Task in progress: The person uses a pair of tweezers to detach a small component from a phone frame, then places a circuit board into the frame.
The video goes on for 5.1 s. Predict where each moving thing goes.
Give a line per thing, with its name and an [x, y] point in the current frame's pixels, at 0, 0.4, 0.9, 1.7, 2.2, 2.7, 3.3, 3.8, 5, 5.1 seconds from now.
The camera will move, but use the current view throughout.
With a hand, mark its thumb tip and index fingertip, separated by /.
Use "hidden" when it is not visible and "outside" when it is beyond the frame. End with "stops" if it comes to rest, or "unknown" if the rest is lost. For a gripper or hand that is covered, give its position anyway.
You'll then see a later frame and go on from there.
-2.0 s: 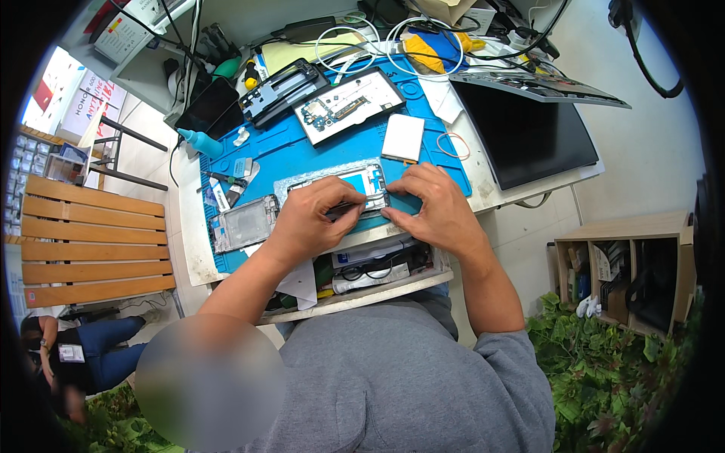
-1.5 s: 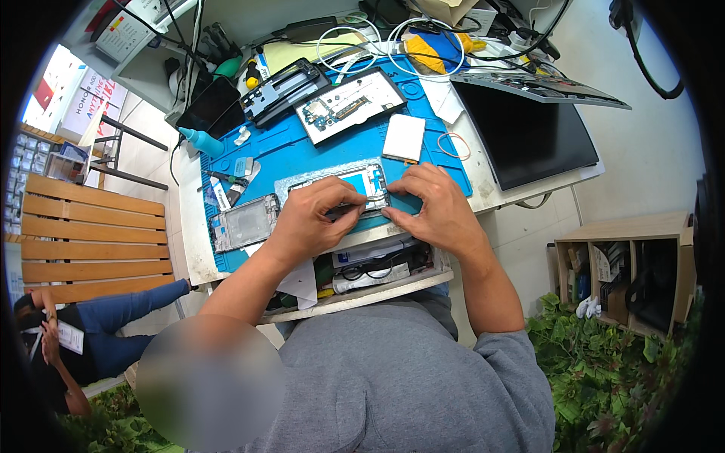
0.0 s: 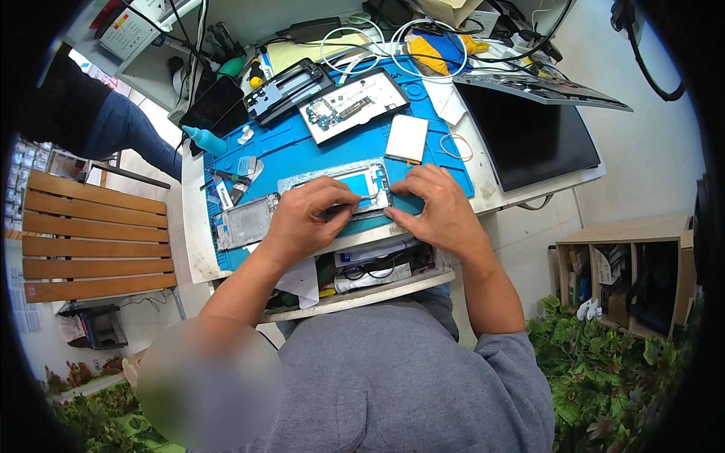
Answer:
metal tweezers: [346, 205] [346, 206] [361, 202] [368, 200] [371, 200] [350, 202] [342, 211] [337, 195] [334, 173] [333, 173]
left hand: [350, 210]/[357, 202] [351, 211]/[359, 201] [355, 211]/[360, 203] [361, 213]/[365, 206] [365, 214]/[367, 206] [361, 203]/[357, 198] [353, 209]/[355, 201] [354, 193]/[352, 187] [349, 201]/[331, 176] [349, 207]/[328, 173]

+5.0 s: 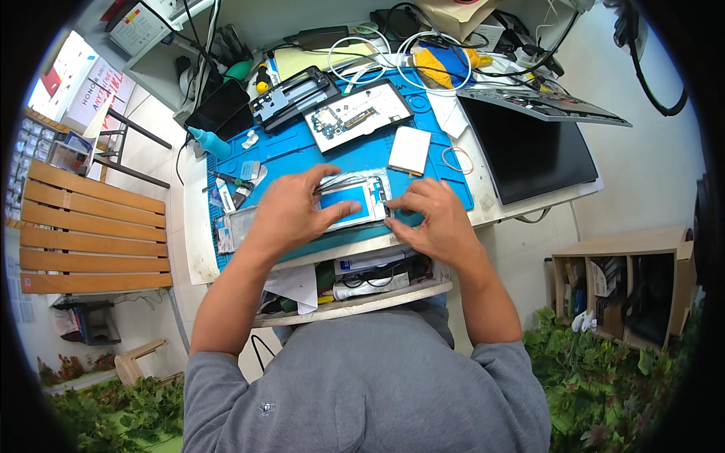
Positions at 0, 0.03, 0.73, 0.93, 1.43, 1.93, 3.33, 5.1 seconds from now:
phone frame with blue film: [341, 203] [341, 202] [351, 181] [349, 182] [368, 204] [355, 210] stops
metal tweezers: [336, 181] [336, 182] [318, 181] [294, 175] [249, 208] [274, 196] [291, 201] hidden
left hand: [351, 209]/[334, 183] [351, 215]/[331, 181] [356, 216]/[325, 175] [309, 189]/[294, 160] [256, 214]/[265, 193] [287, 203]/[289, 194] [306, 211]/[300, 203] unknown
right hand: [390, 223]/[392, 208] [391, 223]/[393, 208] [367, 197]/[367, 175] [366, 167]/[358, 153] [334, 198]/[330, 186] [337, 229]/[324, 195] [355, 242]/[338, 202] [355, 242]/[341, 202]

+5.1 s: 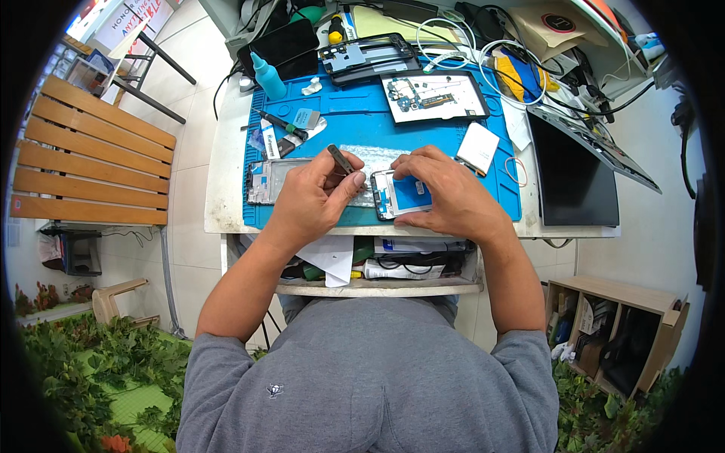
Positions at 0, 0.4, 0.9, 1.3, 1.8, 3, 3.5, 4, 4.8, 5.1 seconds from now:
metal tweezers: hidden [345, 163] [345, 164] [352, 192] [346, 185] [358, 184] [333, 176] [346, 171] [350, 164] [347, 163]
right hand: [403, 224]/[401, 179] [404, 223]/[401, 179] [404, 222]/[401, 179] [403, 222]/[402, 178] [401, 222]/[402, 178] [402, 223]/[396, 201] [400, 210]/[409, 165] [395, 210]/[413, 170] stops

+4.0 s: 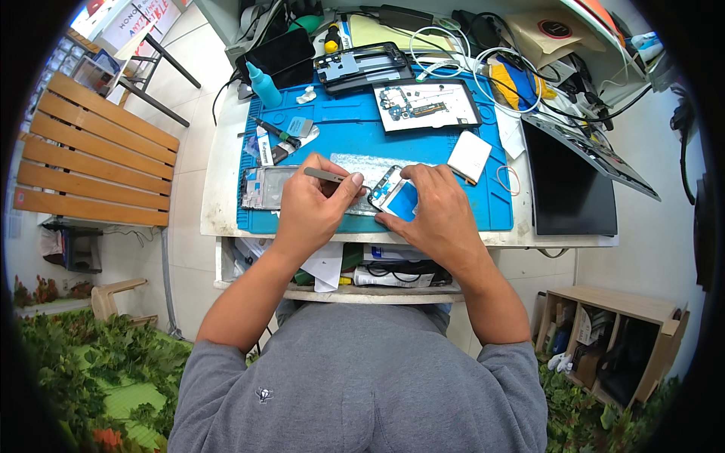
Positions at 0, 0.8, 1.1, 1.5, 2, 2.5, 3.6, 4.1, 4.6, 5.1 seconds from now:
metal tweezers: [336, 179] [341, 171] [338, 171] [337, 161] [352, 160] stops
left hand: [357, 177]/[344, 178] [364, 170]/[348, 172] [363, 172]/[350, 172] [360, 165]/[359, 160] [373, 166]/[362, 169] [374, 169]/[361, 170] stops

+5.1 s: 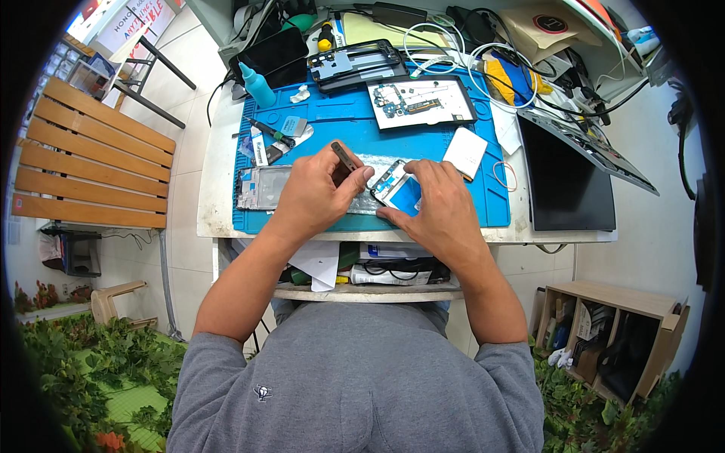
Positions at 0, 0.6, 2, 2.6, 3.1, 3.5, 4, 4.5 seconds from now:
metal tweezers: [350, 162] [351, 163] [351, 170] [348, 168] [348, 169] [349, 170] [369, 160] [373, 156]
right hand: [385, 213]/[408, 172] [393, 191]/[386, 177] [397, 181]/[383, 178] [391, 186]/[386, 183] [395, 182]/[390, 179] [396, 179]/[392, 178] [395, 178]/[391, 176] [395, 177]/[390, 173]

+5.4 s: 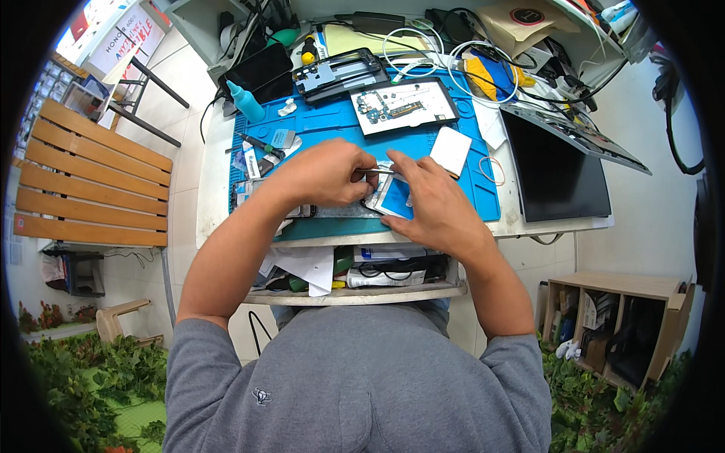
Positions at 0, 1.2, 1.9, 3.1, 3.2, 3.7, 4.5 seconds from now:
metal tweezers: [372, 171] [369, 161] [367, 144] [287, 145] [289, 149] [288, 152] [310, 192]
small blue film tab: hidden hidden [375, 167] [321, 161] [325, 165] [324, 166] [352, 203]
left hand: [362, 189]/[366, 182] [364, 182]/[359, 175] [364, 168]/[361, 162] [312, 156]/[313, 156] [313, 161]/[314, 160] [312, 163]/[313, 163] [339, 212]/[340, 200]
right hand: [390, 219]/[392, 152] [394, 220]/[382, 142] [393, 218]/[391, 133] [385, 220]/[380, 189] [383, 222]/[381, 189] [381, 226]/[378, 190] [358, 208]/[361, 206]

